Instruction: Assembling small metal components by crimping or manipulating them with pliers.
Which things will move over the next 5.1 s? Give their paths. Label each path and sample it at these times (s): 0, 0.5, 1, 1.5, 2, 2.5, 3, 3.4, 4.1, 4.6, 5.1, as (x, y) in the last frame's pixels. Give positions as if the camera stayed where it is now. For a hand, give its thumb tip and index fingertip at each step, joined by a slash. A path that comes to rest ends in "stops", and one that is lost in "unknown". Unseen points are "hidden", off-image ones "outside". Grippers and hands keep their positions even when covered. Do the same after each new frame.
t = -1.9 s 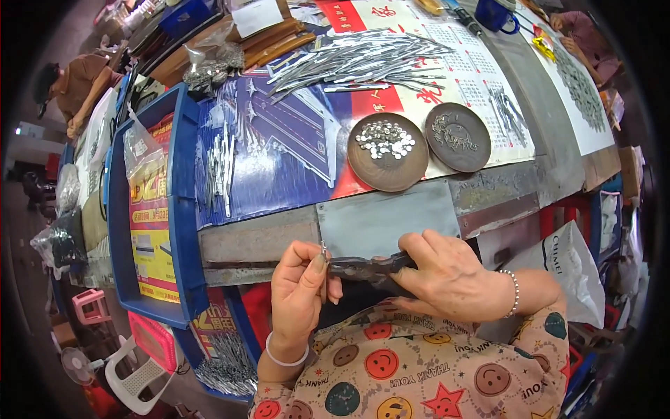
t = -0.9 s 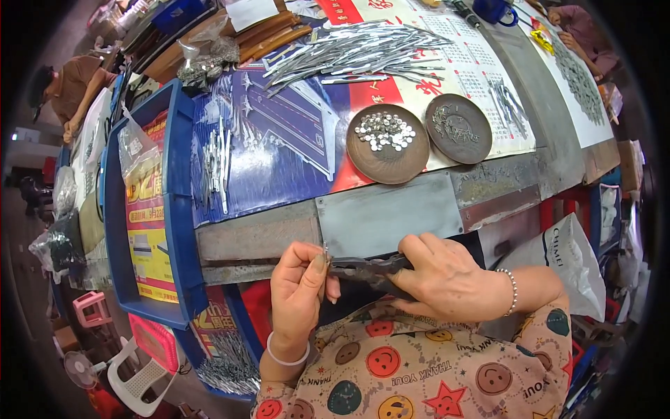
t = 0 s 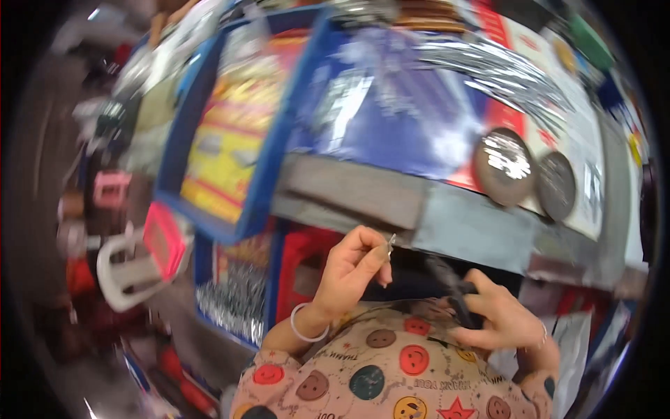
black pliers: (453, 289) (431, 285) (432, 296) (442, 305) (449, 294) (441, 295) (439, 297) (449, 287) (464, 247) (467, 261) (449, 280)
thin metal rod with hinge: hidden hidden hidden hidden hidden hidden (373, 83) (400, 186) (404, 208) (402, 212) (406, 234)
left hand: (378, 248)/(379, 250) (233, 274)/(231, 274) (304, 277)/(306, 269) unknown
right hand: (454, 336)/(464, 317) (441, 317)/(455, 305) (439, 326)/(450, 315) (447, 333)/(454, 321) (447, 326)/(454, 314) (444, 326)/(452, 314) (439, 328)/(447, 316) (442, 320)/(446, 307) (456, 283)/(477, 273) (458, 281)/(477, 261) (454, 312)/(468, 294)

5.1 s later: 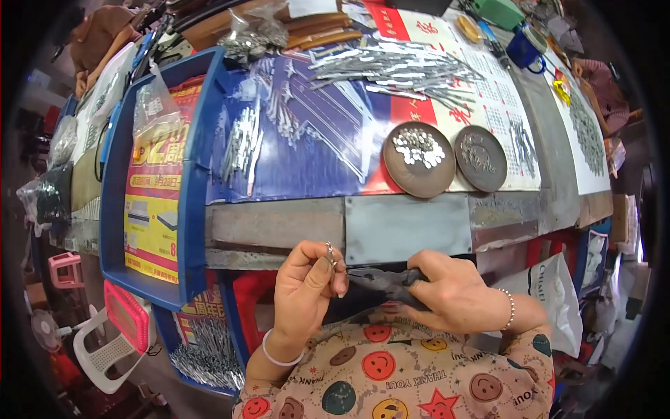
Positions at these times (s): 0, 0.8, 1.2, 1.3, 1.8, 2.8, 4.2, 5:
black pliers: (393, 285) (402, 291) (401, 301) (399, 296) (397, 293) (409, 294) (366, 313) (380, 315)
thin metal rod with hinge: (332, 259) (367, 277) (365, 276) (360, 274) (361, 278) (353, 284) hidden hidden
left hand: (321, 259)/(328, 257) (362, 273)/(363, 278) (360, 272)/(360, 276) (355, 271)/(356, 274) (356, 274)/(357, 280) (345, 288)/(356, 281) (199, 334)/(196, 330) (256, 184)/(257, 170)
right hand: (408, 312)/(416, 292) (424, 318)/(429, 300) (422, 347)/(422, 321) (416, 339)/(417, 310) (415, 322)/(417, 301) (417, 336)/(404, 312) (380, 347)/(374, 326) (398, 343)/(393, 328)

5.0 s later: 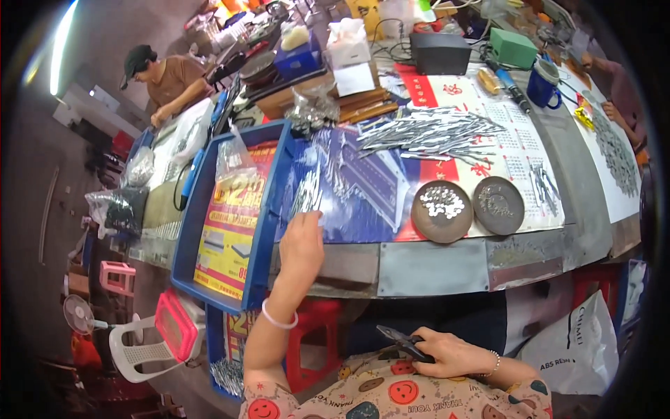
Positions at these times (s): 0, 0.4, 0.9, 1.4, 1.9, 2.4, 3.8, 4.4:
black pliers: (406, 344) (417, 337) (401, 336) (405, 320) (426, 306) (417, 289) (416, 316) (419, 317)
thin metal rod with hinge: hidden hidden (323, 248) (358, 289) (355, 268) (373, 268) (379, 296) (385, 298)
left hand: (316, 227)/(318, 217) (312, 208)/(313, 199) (319, 259)/(323, 233) (349, 297)/(361, 280) (349, 274)/(357, 267) (371, 271)/(373, 264) (372, 293)/(377, 294) (380, 297)/(383, 300)
right hand: (417, 370)/(417, 358) (425, 361)/(426, 353) (410, 359)/(406, 354) (405, 348)/(404, 341) (420, 336)/(415, 326) (413, 315)/(420, 302) (430, 345)/(436, 326) (434, 342)/(442, 327)

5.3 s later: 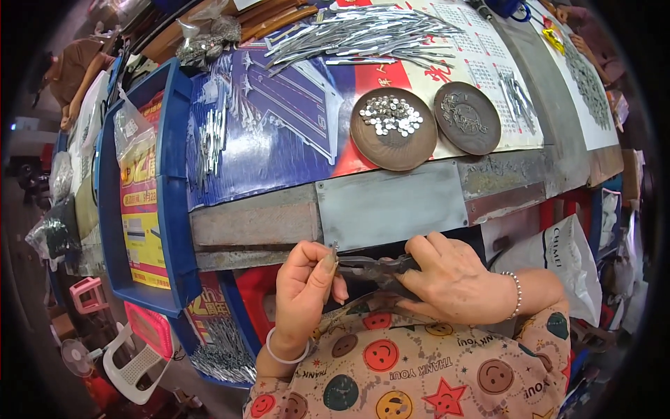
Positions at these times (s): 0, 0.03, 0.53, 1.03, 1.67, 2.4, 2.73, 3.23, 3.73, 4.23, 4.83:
black pliers: (382, 270) (382, 270) (380, 282) (379, 270) (380, 284) (393, 279) (366, 285) (362, 296) (401, 292) (397, 285) (388, 291)
thin metal rod with hinge: (334, 259) (334, 259) (333, 256) (332, 257) (334, 261) (290, 307) hidden hidden hidden hidden hidden
left hand: (328, 257)/(331, 262) (328, 257)/(331, 262) (326, 255)/(329, 261) (326, 258)/(328, 262) (326, 258)/(328, 261) (280, 302)/(291, 289) (212, 334)/(210, 331) (226, 330)/(221, 325) (229, 224)/(226, 216) (222, 112)/(216, 108) (248, 109)/(237, 109)
right hand: (410, 304)/(416, 283) (410, 303)/(417, 282) (409, 327)/(416, 303) (406, 300)/(414, 282) (407, 321)/(402, 304) (407, 317)/(398, 305) (386, 315)/(379, 304) (383, 328)/(385, 313) (416, 321)/(418, 307) (412, 315)/(411, 301) (400, 323)/(403, 308)

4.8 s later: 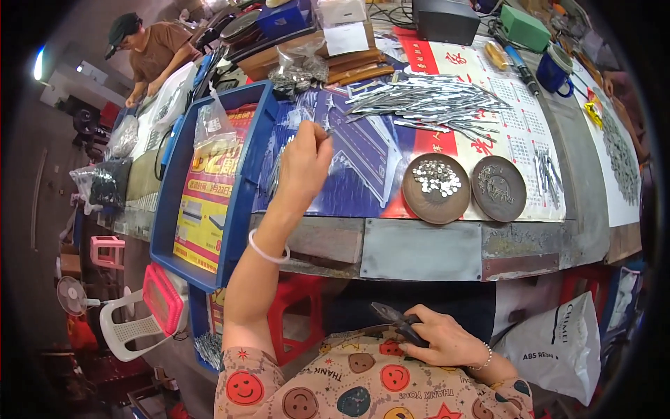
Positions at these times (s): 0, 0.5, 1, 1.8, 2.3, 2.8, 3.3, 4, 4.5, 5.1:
black pliers: (401, 323) (405, 310) (407, 280) (408, 281) (398, 298) (400, 302) (401, 302) (397, 306) (388, 314) (387, 313)
thin metal rod with hinge: (327, 134) (322, 236) (346, 249) (342, 253) (347, 270) (360, 285) (365, 281) (362, 283) (355, 288) hidden
left hand: (327, 144)/(318, 142) (322, 242)/(318, 236) (342, 254)/(343, 244) (338, 252)/(339, 248) (338, 265)/(345, 268) (354, 278)/(359, 281) (360, 277)/(362, 282) (356, 279)/(358, 284) (351, 284)/(352, 286) (225, 323)/(225, 325)
right hand: (404, 351)/(410, 341) (395, 340)/(410, 328) (394, 311)/(415, 298) (394, 304)/(411, 288) (410, 333)/(416, 308) (420, 337)/(424, 315) (420, 330)/(428, 314) (411, 342)/(410, 314) (399, 361)/(389, 337) (403, 337)/(408, 326)

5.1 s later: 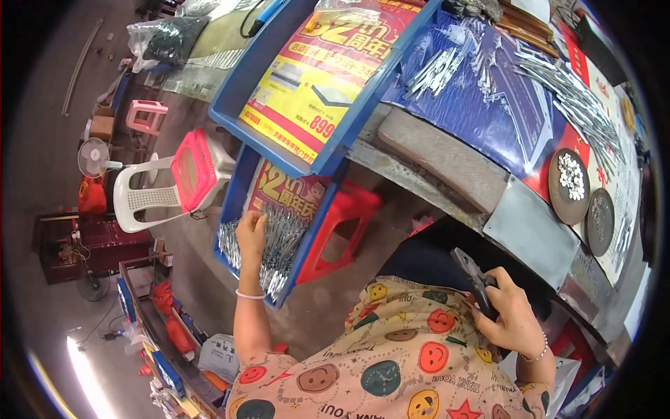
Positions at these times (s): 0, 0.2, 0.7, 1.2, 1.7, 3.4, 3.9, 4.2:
black pliers: (476, 283) (480, 282) (482, 298) (496, 299) (495, 293) (513, 268) (506, 268) (506, 271)
thin metal rod with hinge: hidden hidden hidden hidden (497, 140) (491, 195) (498, 226) (499, 230)
left hand: (266, 214)/(265, 216) (268, 220)/(265, 219) (429, 202)/(432, 192) (453, 72)/(442, 64) (500, 120)/(497, 119) (485, 192)/(488, 194) (496, 220)/(496, 226) (499, 226)/(497, 230)
right hand: (480, 317)/(488, 307) (478, 317)/(490, 306) (476, 330)/(478, 318) (486, 330)/(490, 317) (482, 327)/(487, 313) (507, 302)/(522, 292) (500, 312)/(517, 293) (500, 314)/(519, 298)

